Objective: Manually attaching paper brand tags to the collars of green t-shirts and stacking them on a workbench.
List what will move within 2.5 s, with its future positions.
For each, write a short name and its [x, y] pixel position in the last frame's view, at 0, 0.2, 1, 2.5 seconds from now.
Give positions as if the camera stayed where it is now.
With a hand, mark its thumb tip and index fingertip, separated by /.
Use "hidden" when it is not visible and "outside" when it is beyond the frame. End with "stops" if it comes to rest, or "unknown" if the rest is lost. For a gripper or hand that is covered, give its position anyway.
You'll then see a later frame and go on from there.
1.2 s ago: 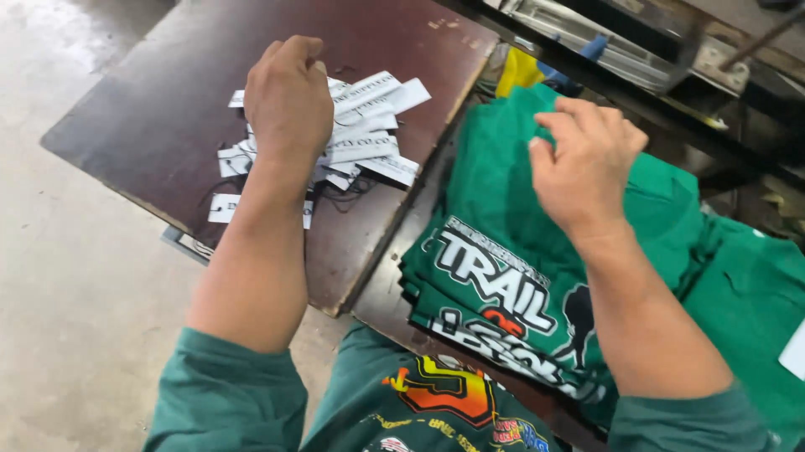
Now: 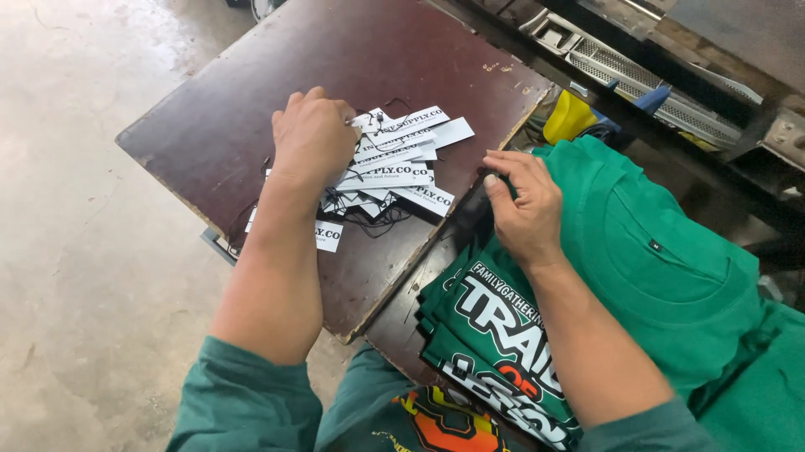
white paper brand tag with black string: hidden hidden [328, 62] [640, 294]
left hand: [345, 128]/[351, 119] [347, 128]/[351, 117] [306, 67]/[312, 71] [622, 309]/[644, 274]
right hand: [488, 171]/[483, 160] [489, 172]/[484, 160] [468, 164]/[464, 140] [660, 294]/[648, 288]

